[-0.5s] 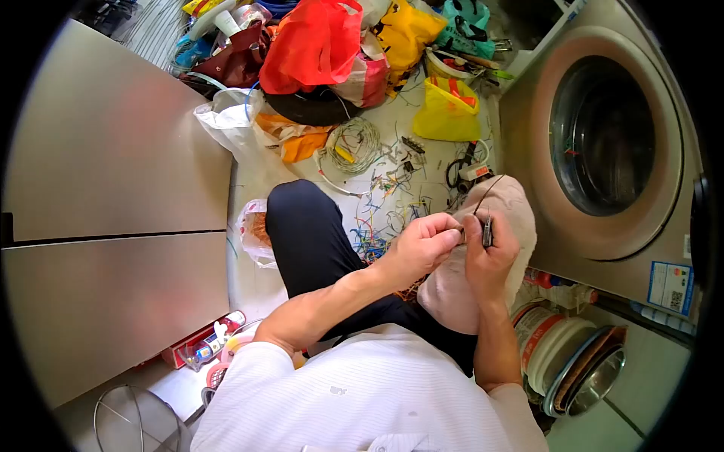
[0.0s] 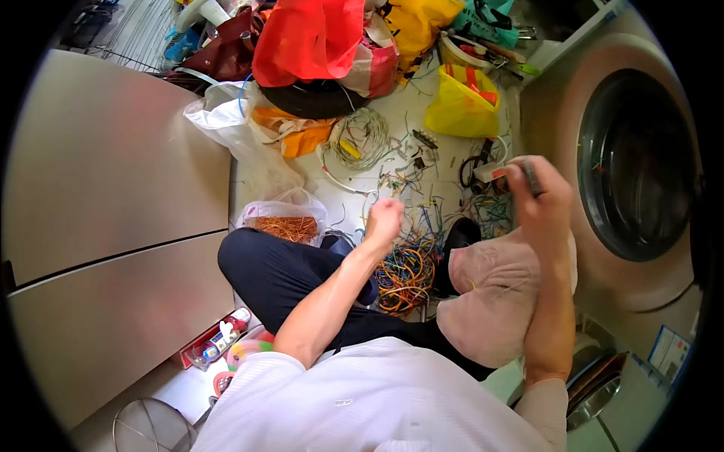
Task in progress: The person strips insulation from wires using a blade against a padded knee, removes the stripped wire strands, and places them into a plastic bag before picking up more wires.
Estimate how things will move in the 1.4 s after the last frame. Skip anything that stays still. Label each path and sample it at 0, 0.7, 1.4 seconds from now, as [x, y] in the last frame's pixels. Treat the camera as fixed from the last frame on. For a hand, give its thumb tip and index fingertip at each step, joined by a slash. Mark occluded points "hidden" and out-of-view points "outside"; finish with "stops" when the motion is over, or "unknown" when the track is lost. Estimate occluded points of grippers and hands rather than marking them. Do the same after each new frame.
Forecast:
metal utility knife: [529, 177] [511, 189] [491, 192]
left hand: [401, 203]/[401, 207] [353, 134]/[347, 139] [356, 136]/[358, 140]
right hand: [511, 170]/[516, 170] [513, 200]/[506, 174] [495, 202]/[489, 174]

